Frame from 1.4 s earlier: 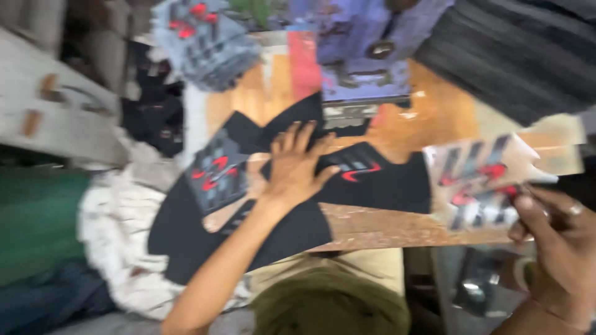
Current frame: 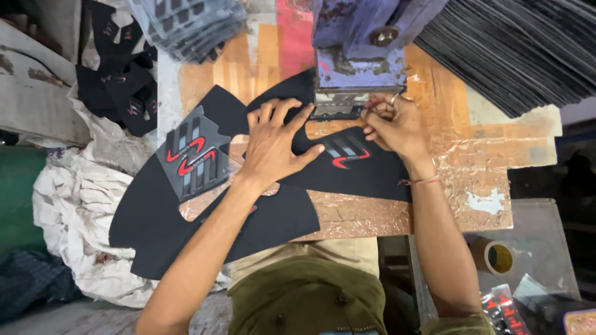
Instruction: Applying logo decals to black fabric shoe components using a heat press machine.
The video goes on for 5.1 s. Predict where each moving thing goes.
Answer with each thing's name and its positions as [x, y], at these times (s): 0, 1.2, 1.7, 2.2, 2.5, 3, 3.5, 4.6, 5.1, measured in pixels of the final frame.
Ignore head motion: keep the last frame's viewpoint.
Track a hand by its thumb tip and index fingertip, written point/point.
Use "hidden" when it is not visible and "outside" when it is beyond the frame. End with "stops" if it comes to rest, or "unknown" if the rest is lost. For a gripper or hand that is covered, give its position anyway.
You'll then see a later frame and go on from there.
black fabric shoe upper: [172, 228] [205, 267] [218, 271] [222, 257] [225, 248] [35, 154] hidden hidden hidden
black fabric shoe upper: [312, 167] [280, 157] [280, 157] [280, 157] [280, 157] [280, 157] [280, 157] [215, 185] [214, 198]
clear decal sheet with red logo: [192, 156] [203, 183] [221, 191] [227, 183] [309, 307] [400, 158] [508, 189] [458, 184] [479, 180]
clear decal sheet with red logo: [359, 110] hidden hidden hidden hidden hidden hidden [237, 120] [206, 151]
left hand: [320, 152]/[310, 108] [185, 185]/[169, 168] [227, 215]/[186, 177] [236, 214]/[215, 178] [239, 209]/[219, 170] [47, 207]/[36, 198] [277, 208]/[265, 168] [221, 114]/[205, 107] [214, 167]/[179, 135]
right hand: [365, 114]/[366, 102] [359, 203]/[359, 185] [235, 175]/[231, 160] [251, 170]/[244, 163] [336, 295]/[337, 294] [431, 161]/[448, 141] [514, 189]/[512, 184] [485, 173]/[502, 161] unknown

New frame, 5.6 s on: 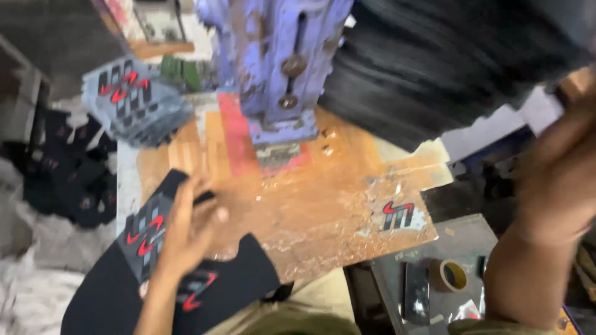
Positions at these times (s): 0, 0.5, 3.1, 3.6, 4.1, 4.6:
black fabric shoe upper: [126, 298] [117, 331] stops
black fabric shoe upper: hidden [264, 245] [244, 220] [244, 220] [244, 220] [258, 219]
clear decal sheet with red logo: [395, 212] [395, 212] hidden hidden hidden [385, 220]
clear decal sheet with red logo: [146, 237] [145, 252] stops
left hand: [223, 209]/[200, 165] [279, 237]/[245, 188] unknown
right hand: [464, 136]/[449, 116] [330, 252]/[332, 232] unknown

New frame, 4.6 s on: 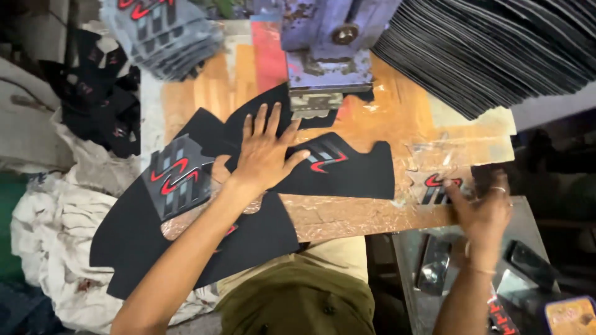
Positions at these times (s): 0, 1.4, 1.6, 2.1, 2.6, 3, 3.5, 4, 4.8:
black fabric shoe upper: [149, 242] [149, 242] [149, 242] [149, 242] [149, 242] [172, 239] [229, 253] [236, 238] [191, 244]
black fabric shoe upper: [298, 163] [295, 157] [290, 158] [292, 158] [296, 156] [282, 142] [261, 129] stops
clear decal sheet with red logo: [440, 184] [335, 116] [336, 119] [337, 117] [335, 116] hidden hidden hidden hidden
clear decal sheet with red logo: [175, 177] [175, 177] [175, 177] [175, 177] [175, 177] [189, 168] [247, 177] [249, 161] [446, 167]
left hand: [305, 154]/[295, 115] [304, 160]/[285, 117] [304, 160]/[287, 121] [304, 161]/[289, 122] [304, 162]/[290, 123] [185, 168]/[153, 136] [236, 188]/[224, 157] [257, 203]/[210, 153] [190, 215]/[157, 173]
right hand: [456, 181]/[492, 180] [339, 120]/[344, 111] [340, 120]/[343, 109] [339, 121]/[343, 108] [339, 122]/[342, 110] [374, 170]/[377, 163] [261, 182]/[261, 122] [264, 153]/[259, 146] [432, 180]/[440, 172]

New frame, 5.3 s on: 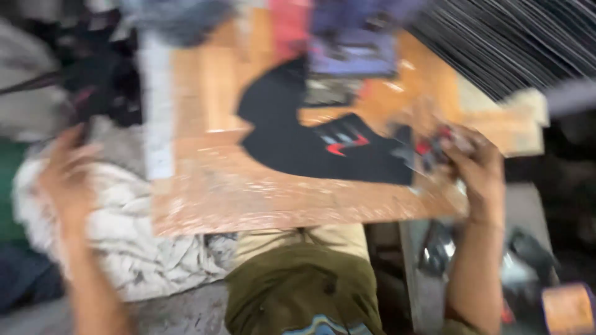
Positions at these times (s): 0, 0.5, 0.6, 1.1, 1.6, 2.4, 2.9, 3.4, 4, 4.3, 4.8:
black fabric shoe upper: [284, 126] [280, 143] [283, 138] [275, 126] [183, 198] [143, 223] stops
black fabric shoe upper: hidden hidden hidden hidden hidden [319, 194] [320, 185] [295, 139] [296, 140] [298, 143] [297, 148]
clear decal sheet with red logo: hidden hidden hidden hidden [193, 143] [166, 156] stops
clear decal sheet with red logo: [428, 147] [428, 149] [434, 152] [508, 169] [508, 169] [508, 169] [508, 169] [508, 169] [489, 187] [397, 190] [240, 119]
left hand: [78, 164]/[76, 134] [292, 101]/[272, 74] [294, 98]/[275, 69] [280, 62]/[258, 59] [186, 135]/[128, 98] [322, 156]/[305, 125] [332, 186]/[334, 137] [309, 108]/[277, 60] [316, 141]/[311, 105] [315, 148]/[310, 107] [305, 146]/[303, 110]
right hand: [448, 142]/[452, 129] [454, 146]/[453, 136] [457, 147]/[456, 139] outside outside [370, 187]/[375, 164] [366, 177]/[387, 135] [366, 120]/[387, 79] [503, 192]/[507, 194] [424, 170]/[421, 154] [296, 132]/[296, 114]

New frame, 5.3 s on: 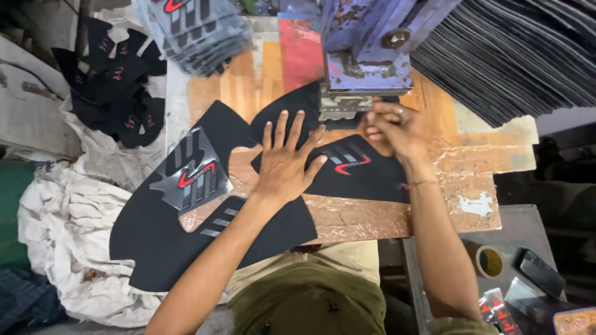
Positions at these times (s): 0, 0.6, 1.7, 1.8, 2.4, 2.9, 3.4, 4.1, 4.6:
black fabric shoe upper: [168, 237] [168, 237] [168, 237] [168, 237] [168, 237] [250, 256] [260, 231] [209, 230] hidden
black fabric shoe upper: [317, 163] [315, 164] [312, 160] [312, 157] [301, 147] [331, 127] [331, 127] [331, 127] [302, 160]
clear decal sheet with red logo: [192, 171] [192, 171] [192, 171] [192, 171] [192, 171] [269, 199] [280, 144] [302, 280] hidden
left hand: [323, 159]/[322, 128] [326, 164]/[307, 120] [325, 163]/[311, 120] [325, 162]/[311, 119] [284, 150]/[272, 108] [249, 187]/[240, 162] [277, 203]/[224, 152] [210, 202]/[167, 158] [181, 114]/[163, 95]
right hand: [373, 116]/[374, 108] [364, 122]/[364, 116] [360, 126]/[363, 114] [361, 127]/[363, 116] [377, 144]/[384, 129] [300, 192]/[305, 140] [304, 129]/[304, 129] [302, 305]/[302, 298] [412, 204]/[415, 198]

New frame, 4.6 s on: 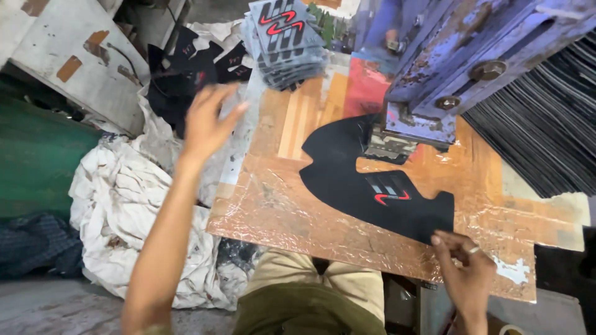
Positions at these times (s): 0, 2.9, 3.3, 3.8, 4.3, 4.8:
black fabric shoe upper: [345, 172] [277, 179] stops
black fabric shoe upper: hidden hidden [348, 205] [356, 205] [346, 156] [345, 162]
left hand: [246, 107]/[235, 86] [342, 152]/[338, 103] [366, 195]/[363, 141] [368, 196]/[376, 143] [371, 139]/[362, 95] [370, 144]/[354, 99]

